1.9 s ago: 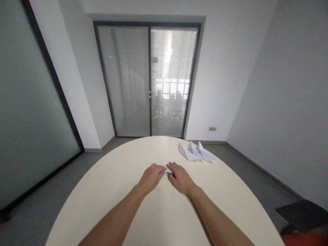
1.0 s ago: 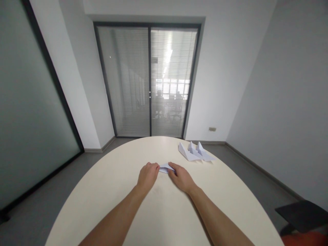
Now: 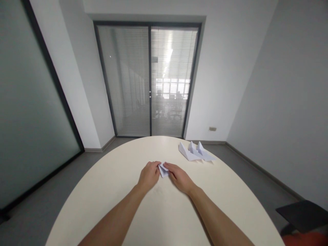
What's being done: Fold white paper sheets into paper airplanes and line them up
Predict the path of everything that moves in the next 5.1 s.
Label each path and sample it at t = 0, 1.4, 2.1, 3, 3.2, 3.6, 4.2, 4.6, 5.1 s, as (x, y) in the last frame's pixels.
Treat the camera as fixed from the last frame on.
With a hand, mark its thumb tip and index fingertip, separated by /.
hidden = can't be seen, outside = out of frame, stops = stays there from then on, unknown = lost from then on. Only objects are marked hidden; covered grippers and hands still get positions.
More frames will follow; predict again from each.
left hand: (157, 168)/(161, 163) (162, 166)/(165, 163) (164, 167)/(165, 165) (166, 175)/(168, 168) (167, 178)/(168, 168) (165, 177)/(165, 166) (165, 174)/(163, 167) (164, 175)/(158, 171) (164, 174)/(161, 166)
right hand: (170, 173)/(162, 165) (170, 168)/(169, 158) (171, 164)/(168, 163) (169, 172)/(166, 167) (170, 171)/(168, 166) (169, 171)/(170, 169) (168, 173)/(171, 168) (168, 174)/(170, 169) (168, 173)/(168, 167)

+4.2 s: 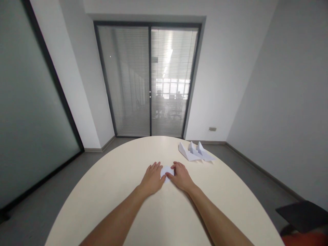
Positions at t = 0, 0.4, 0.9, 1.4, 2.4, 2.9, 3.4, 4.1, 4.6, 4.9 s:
white folded paper boat: (167, 172) (166, 172) (166, 171) (165, 167) (166, 168) (166, 168) (162, 171) (158, 166) (158, 164) (161, 163)
left hand: (165, 175)/(163, 167) (165, 175)/(158, 171) (164, 174)/(162, 166) (162, 164)/(164, 163) (162, 165)/(166, 164) (164, 165)/(167, 166) (156, 159)/(158, 160) (145, 156)/(147, 157) (143, 156)/(144, 157) (157, 160)/(150, 154)
right hand: (168, 173)/(171, 169) (168, 174)/(170, 169) (169, 173)/(168, 167) (171, 166)/(166, 160) (170, 167)/(166, 164) (170, 167)/(167, 167) (170, 169)/(165, 167) (169, 170)/(168, 171) (172, 165)/(173, 168) (174, 164)/(174, 166)

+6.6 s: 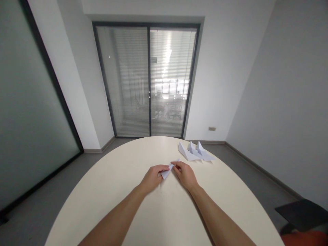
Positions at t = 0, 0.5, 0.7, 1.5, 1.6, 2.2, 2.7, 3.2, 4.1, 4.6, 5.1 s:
white folded paper boat: (168, 170) (169, 165) (168, 166) (164, 167) (165, 168) (164, 167) (171, 157) (179, 156) (173, 156) stops
left hand: (164, 174)/(171, 170) (163, 174)/(168, 163) (164, 170)/(166, 161) (158, 167)/(161, 165) (158, 167)/(161, 166) (157, 164)/(159, 163) (157, 169)/(157, 160) (157, 171)/(159, 166) (158, 172)/(159, 167) (158, 172)/(159, 167) (165, 176)/(164, 166)
right hand: (174, 167)/(171, 163) (173, 166)/(170, 159) (171, 168)/(167, 160) (170, 169)/(165, 168) (170, 170)/(166, 169) (173, 167)/(171, 169) (180, 162)/(177, 163) (185, 161)/(185, 161) (187, 162)/(187, 162) (187, 164)/(186, 160) (170, 173)/(169, 164)

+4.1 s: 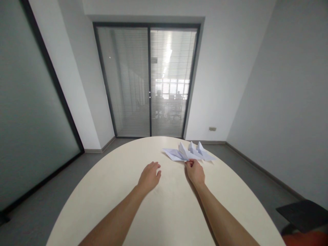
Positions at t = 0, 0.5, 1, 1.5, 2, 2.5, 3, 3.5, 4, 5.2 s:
white folded paper boat: (175, 155) (175, 154) (175, 154) (175, 154) (175, 154) (175, 154) (163, 159) (166, 164) (163, 165) (172, 170)
left hand: (159, 171)/(161, 167) (159, 171)/(161, 167) (166, 175)/(166, 166) (165, 175)/(165, 165) (165, 175)/(166, 165) (164, 175)/(164, 166) (157, 161)/(147, 150) (155, 165)/(160, 158) (150, 162)/(151, 157) (165, 165)/(166, 167)
right hand: (188, 162)/(188, 161) (189, 164)/(188, 159) (172, 172)/(170, 164) (171, 176)/(168, 165) (171, 174)/(169, 166) (188, 165)/(185, 159) (177, 164)/(174, 161) (181, 165)/(178, 163) (178, 164)/(176, 165) (179, 170)/(177, 161)

